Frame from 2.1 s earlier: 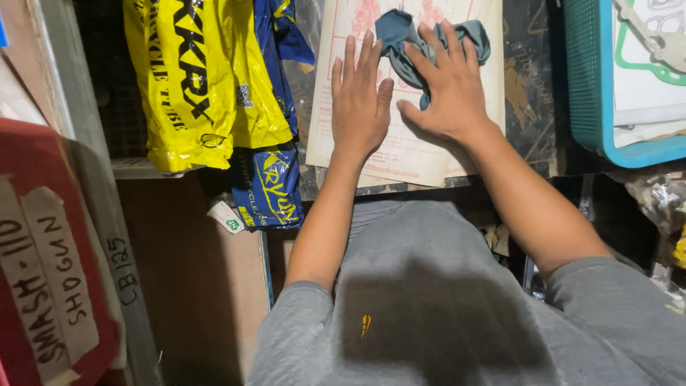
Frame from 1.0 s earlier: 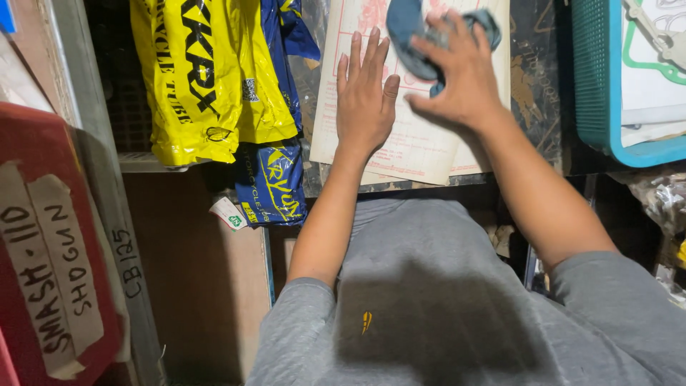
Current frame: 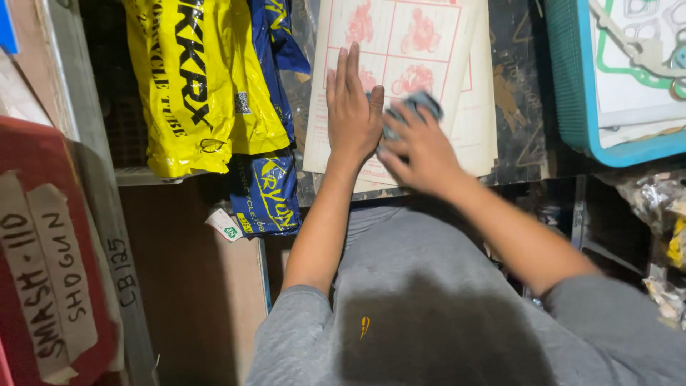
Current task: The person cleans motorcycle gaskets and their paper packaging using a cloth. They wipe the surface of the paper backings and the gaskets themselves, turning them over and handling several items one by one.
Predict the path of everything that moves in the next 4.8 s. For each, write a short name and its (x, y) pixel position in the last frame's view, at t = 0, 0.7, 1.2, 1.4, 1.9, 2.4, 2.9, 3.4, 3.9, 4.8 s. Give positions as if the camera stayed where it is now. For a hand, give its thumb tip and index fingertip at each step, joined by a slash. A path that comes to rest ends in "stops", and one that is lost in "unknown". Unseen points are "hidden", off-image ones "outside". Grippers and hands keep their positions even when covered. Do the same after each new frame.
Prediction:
blue-grey cloth: (412, 114) (415, 101) (413, 89) (411, 56) (402, 107) (386, 25) (420, 53) (460, 79) (491, 76) (429, 96)
KSR green gasket package: (390, 62) (445, 70) (445, 62) (444, 55) (441, 57) (444, 54) (451, 56) (448, 56) (452, 53) (445, 60)
left hand: (382, 87)/(353, 49) (375, 97)/(365, 71) (373, 122)/(377, 89) (382, 131)/(375, 90) (376, 134)/(351, 71) (386, 132)/(386, 89) (389, 146)/(382, 86) (387, 138)/(381, 99) (387, 135)/(381, 93) (384, 139)/(379, 99)
right hand: (381, 155)/(384, 148) (405, 139)/(397, 124) (402, 116)/(385, 101) (403, 79)/(378, 63) (383, 146)/(377, 109) (378, 64)/(377, 30) (393, 85)/(397, 60) (436, 114)/(451, 80) (450, 107)/(478, 75) (409, 134)/(425, 100)

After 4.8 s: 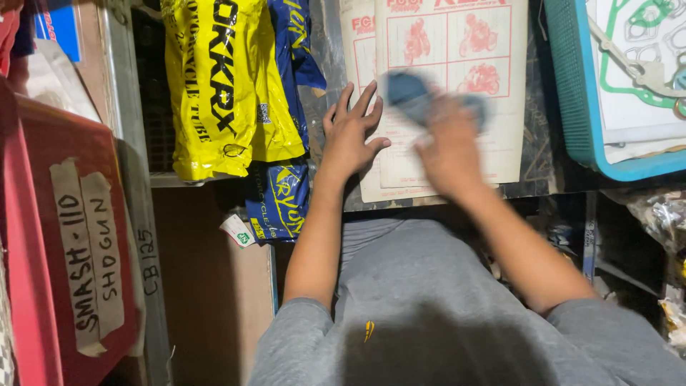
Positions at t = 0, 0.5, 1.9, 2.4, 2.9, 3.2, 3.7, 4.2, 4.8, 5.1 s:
blue-grey cloth: (434, 105) (423, 97) (455, 77) (430, 82) (464, 70) (459, 83) (452, 98) (425, 127) (424, 108) (434, 105)
KSR green gasket package: (450, 71) (452, 67) (432, 89) (434, 92) (432, 94) (428, 102) (424, 107) (419, 113) (424, 135) (422, 136)
left hand: (389, 146)/(385, 107) (387, 142)/(383, 105) (385, 156)/(364, 90) (386, 162)/(359, 91) (386, 166)/(361, 96) (389, 170)/(359, 104) (390, 174)/(361, 112) (374, 171)/(357, 114) (370, 157)/(353, 101) (367, 156)/(348, 102)
right hand: (414, 141)/(430, 109) (409, 136)/(415, 103) (420, 121)/(433, 81) (399, 123)/(405, 94) (434, 103)/(460, 69) (426, 121)/(449, 84) (421, 138)/(442, 101) (397, 171)/(418, 130) (408, 118)/(412, 83) (422, 119)/(428, 78)

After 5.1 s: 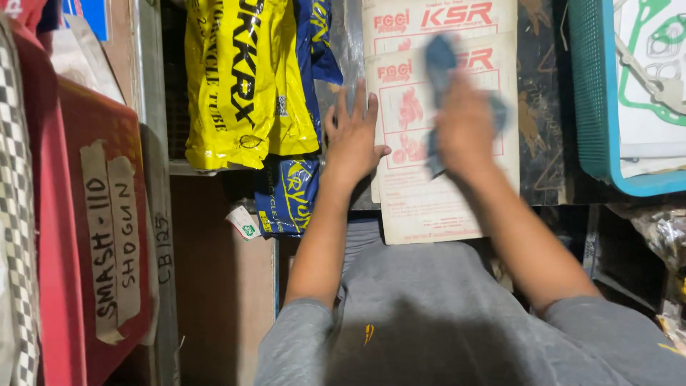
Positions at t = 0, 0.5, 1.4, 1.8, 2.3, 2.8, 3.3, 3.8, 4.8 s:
blue-grey cloth: (459, 103) (422, 94) (407, 81) (498, 76) (449, 104) (398, 126) (402, 151) (427, 139) (414, 115)
KSR green gasket package: (444, 133) (443, 139) (451, 135) (444, 134) (440, 128) (440, 130) (440, 129) (438, 126) (445, 85)
left hand: (385, 150)/(371, 95) (381, 153)/(372, 104) (377, 145)/(384, 102) (387, 152)/(375, 105) (390, 159)/(371, 106) (379, 178)/(370, 116) (375, 161)/(367, 102) (382, 176)/(369, 100) (392, 153)/(377, 107)
right hand: (446, 116)/(455, 75) (404, 114)/(414, 71) (383, 99)/(395, 55) (470, 91)/(496, 56) (427, 120)/(437, 89) (380, 150)/(386, 116) (366, 182)/(374, 149) (398, 149)/(408, 122) (398, 138)/(397, 104)

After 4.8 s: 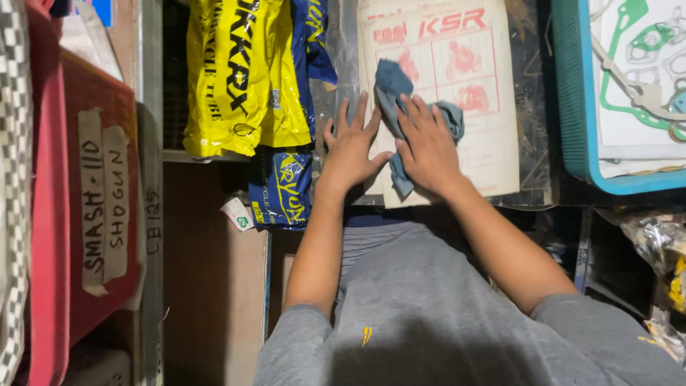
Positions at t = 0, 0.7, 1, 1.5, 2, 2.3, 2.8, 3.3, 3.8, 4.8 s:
blue-grey cloth: (412, 120) (428, 128) (415, 138) (490, 104) (473, 115) (461, 110) (453, 113) (489, 100) (542, 80) (485, 107)
KSR green gasket package: (442, 92) (439, 85) (437, 84) (443, 91) (417, 113) (402, 102) (378, 89) (449, 85) (440, 83) (441, 91)
left hand: (390, 157)/(377, 112) (391, 163)/(378, 109) (388, 163)/(378, 107) (398, 135)/(368, 91) (388, 128)/(367, 98) (364, 116)/(346, 86) (334, 127)/(329, 79) (437, 149)/(442, 110) (405, 156)/(404, 121) (388, 157)/(383, 109)
right hand: (396, 143)/(395, 109) (415, 140)/(406, 117) (385, 156)/(392, 133) (461, 117)/(488, 84) (454, 123)/(469, 94) (435, 123)/(445, 98) (437, 116)/(433, 100) (460, 115)/(456, 103) (525, 111)/(532, 92) (466, 128)/(456, 84)

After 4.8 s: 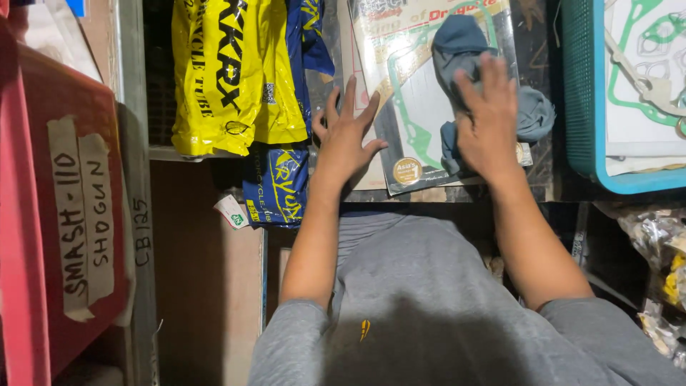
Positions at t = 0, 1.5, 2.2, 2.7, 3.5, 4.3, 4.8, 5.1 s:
blue-grey cloth: (485, 94) (420, 129) (468, 117) (498, 99) (496, 97) (497, 126) (467, 99) (476, 91)
KSR green gasket package: (439, 77) (439, 68) (437, 74) (438, 78) (441, 87) (440, 100) (442, 106) (442, 108)
left hand: (384, 146)/(380, 96) (383, 168)/(369, 88) (385, 173)/(371, 89) (396, 151)/(373, 95) (395, 125)/(379, 93) (380, 127)/(372, 99) (384, 137)/(370, 90) (377, 150)/(371, 93)
right hand: (464, 115)/(456, 69) (376, 159)/(383, 120) (427, 141)/(432, 102) (451, 118)/(473, 85) (453, 115)/(472, 82) (441, 140)/(463, 106) (404, 116)/(421, 71) (424, 107)/(432, 63)

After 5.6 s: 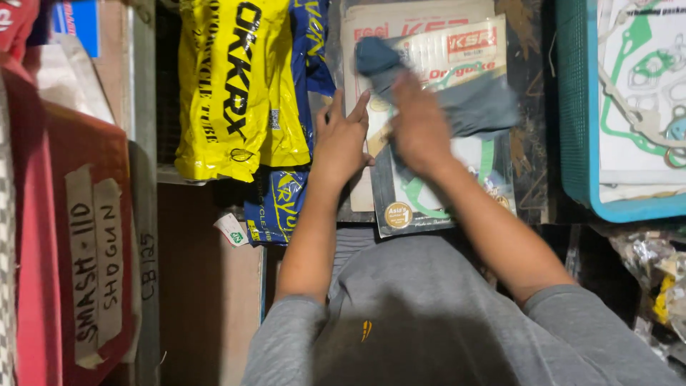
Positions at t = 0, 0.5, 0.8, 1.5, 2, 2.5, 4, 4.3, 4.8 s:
blue-grey cloth: (435, 101) (409, 83) (496, 70) (494, 82) (507, 92) (489, 113) (498, 107) (488, 106) (502, 128)
KSR green gasket package: (437, 124) (436, 122) (425, 125) (435, 119) (433, 122) (433, 122) (397, 96) (361, 77) (357, 72)
left hand: (367, 161)/(363, 115) (365, 159)/(361, 121) (365, 160)/(357, 116) (369, 161)/(366, 95) (372, 163)/(366, 86) (373, 164)/(363, 89) (346, 118)/(316, 73) (325, 111)/(279, 71) (306, 109)/(261, 74)
right hand: (397, 120)/(397, 80) (363, 98)/(361, 68) (452, 53)/(476, 22) (440, 81)/(469, 44) (472, 96)/(490, 60) (436, 126)/(449, 87) (479, 111)/(477, 89) (468, 115)/(461, 100) (474, 128)/(458, 108)

